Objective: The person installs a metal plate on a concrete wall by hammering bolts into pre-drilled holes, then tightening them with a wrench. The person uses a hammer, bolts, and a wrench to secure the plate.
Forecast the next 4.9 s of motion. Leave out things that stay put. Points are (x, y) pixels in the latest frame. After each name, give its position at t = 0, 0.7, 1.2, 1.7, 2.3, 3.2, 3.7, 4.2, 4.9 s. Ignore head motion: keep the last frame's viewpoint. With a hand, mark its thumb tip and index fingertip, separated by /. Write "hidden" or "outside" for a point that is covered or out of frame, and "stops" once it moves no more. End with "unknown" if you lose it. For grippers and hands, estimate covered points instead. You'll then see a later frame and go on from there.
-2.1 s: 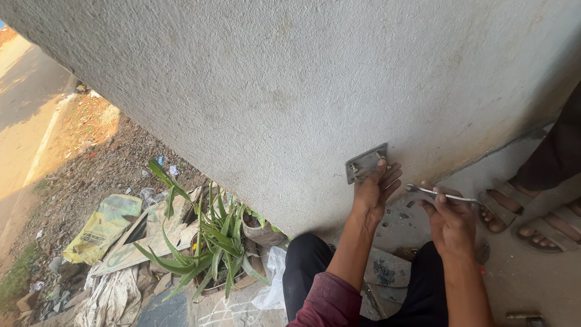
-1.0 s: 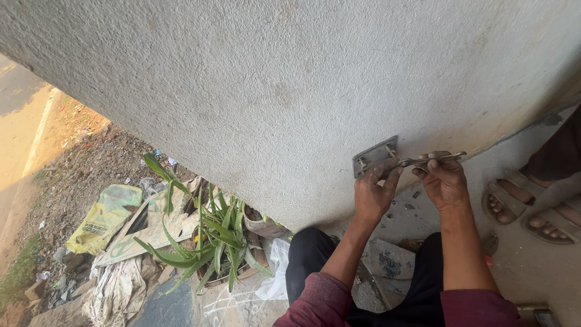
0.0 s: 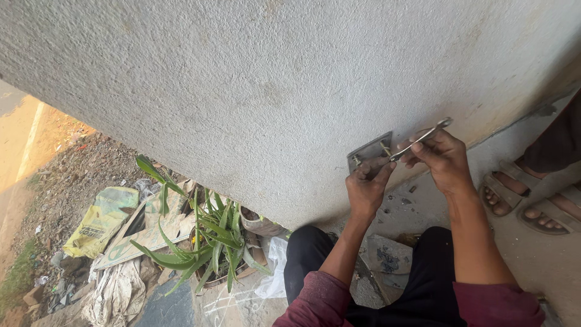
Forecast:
steel wrench: (420, 139) (431, 157) (427, 152) (417, 157) (404, 163) (403, 162) (403, 162) (406, 162) (403, 168)
left hand: (390, 166)/(384, 162) (386, 161)/(388, 164) (390, 161)/(391, 169) (376, 187)/(375, 181) (370, 166)/(373, 150) (304, 236)/(300, 226) (321, 243)/(317, 233) (336, 246)/(334, 237) (340, 246)/(337, 239)
right hand: (409, 146)/(408, 142) (439, 152)/(435, 152) (435, 149)/(430, 148) (375, 185)/(369, 183) (399, 153)/(401, 161) (397, 150)/(392, 165) (399, 149)/(396, 164) (400, 149)/(395, 168) (395, 152)/(395, 165)

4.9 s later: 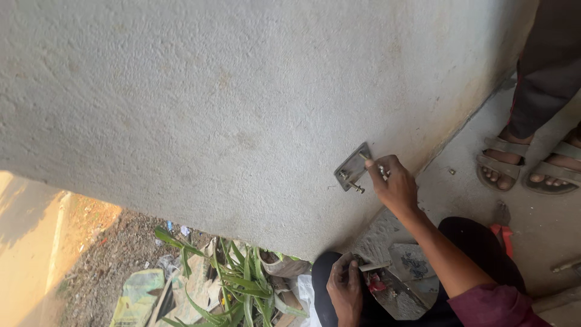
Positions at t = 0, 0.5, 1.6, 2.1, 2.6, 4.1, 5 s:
steel wrench: (383, 173) (379, 178) (369, 179) (380, 166) (401, 166) (391, 163) (391, 164)
brass-coloured anchor bolt: (365, 158) (364, 159) (364, 159) (362, 158) (376, 152) (372, 147) (377, 149)
left hand: (352, 261)/(349, 255) (319, 292)/(315, 286) (343, 299)/(338, 297) (390, 266)/(390, 265) (417, 272)/(415, 268) (428, 269)/(428, 265) (430, 273)/(429, 267)
right hand: (371, 161)/(377, 172) (370, 171)/(379, 171) (370, 169)/(373, 164) (369, 157)/(370, 171) (383, 150)/(383, 166) (379, 156)/(390, 156) (380, 154)/(390, 157)

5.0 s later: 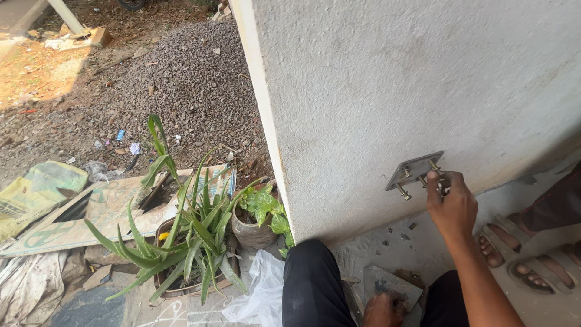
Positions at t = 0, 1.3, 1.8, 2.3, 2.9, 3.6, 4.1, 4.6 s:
steel wrench: (441, 188) hidden (491, 239) (493, 269) (511, 157) (506, 182) (503, 214) hidden
brass-coloured anchor bolt: (436, 167) hidden (438, 162) (436, 162) (438, 159) (433, 162) (429, 160) (419, 162)

